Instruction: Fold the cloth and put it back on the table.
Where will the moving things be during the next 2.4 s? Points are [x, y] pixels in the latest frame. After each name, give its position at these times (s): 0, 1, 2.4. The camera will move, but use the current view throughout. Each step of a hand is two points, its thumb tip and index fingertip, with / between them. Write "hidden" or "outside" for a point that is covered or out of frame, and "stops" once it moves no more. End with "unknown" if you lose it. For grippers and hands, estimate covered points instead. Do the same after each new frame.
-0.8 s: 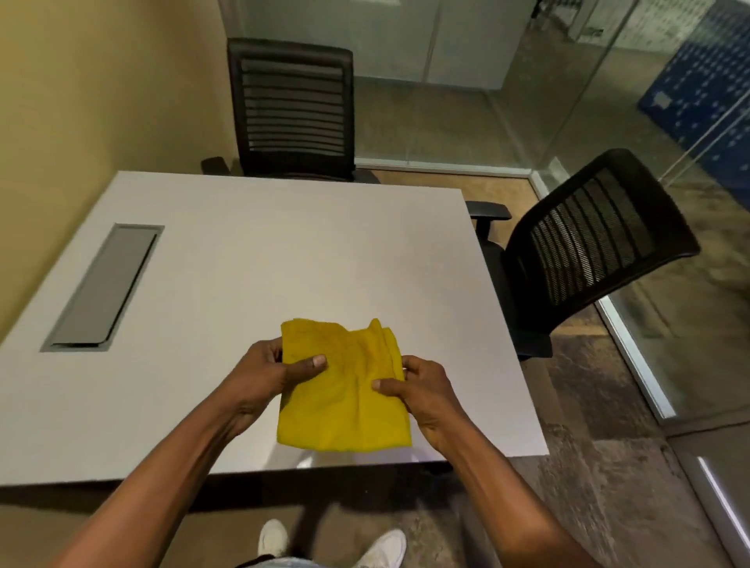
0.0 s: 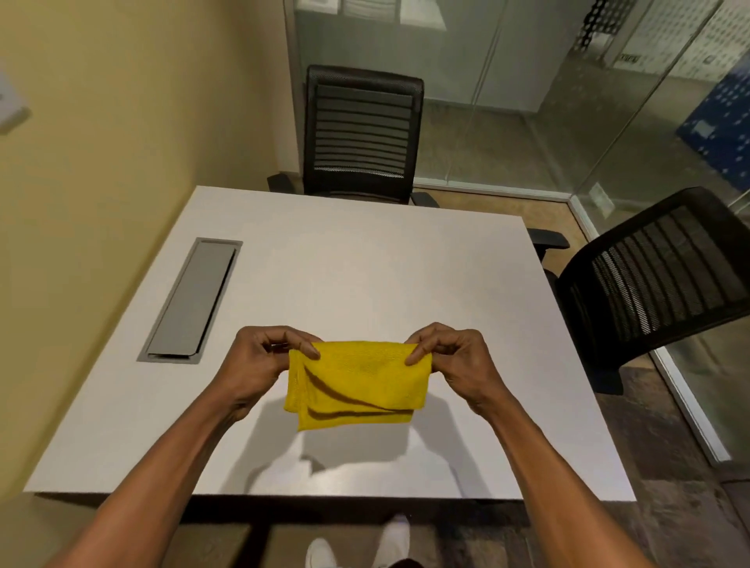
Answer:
yellow cloth: [359, 382] [306, 363] [258, 333]
left hand: [307, 359]/[313, 357] [267, 375]/[261, 363] [233, 331]/[224, 307]
right hand: [420, 364]/[411, 359] [343, 346]/[344, 337] [281, 343]/[288, 331]

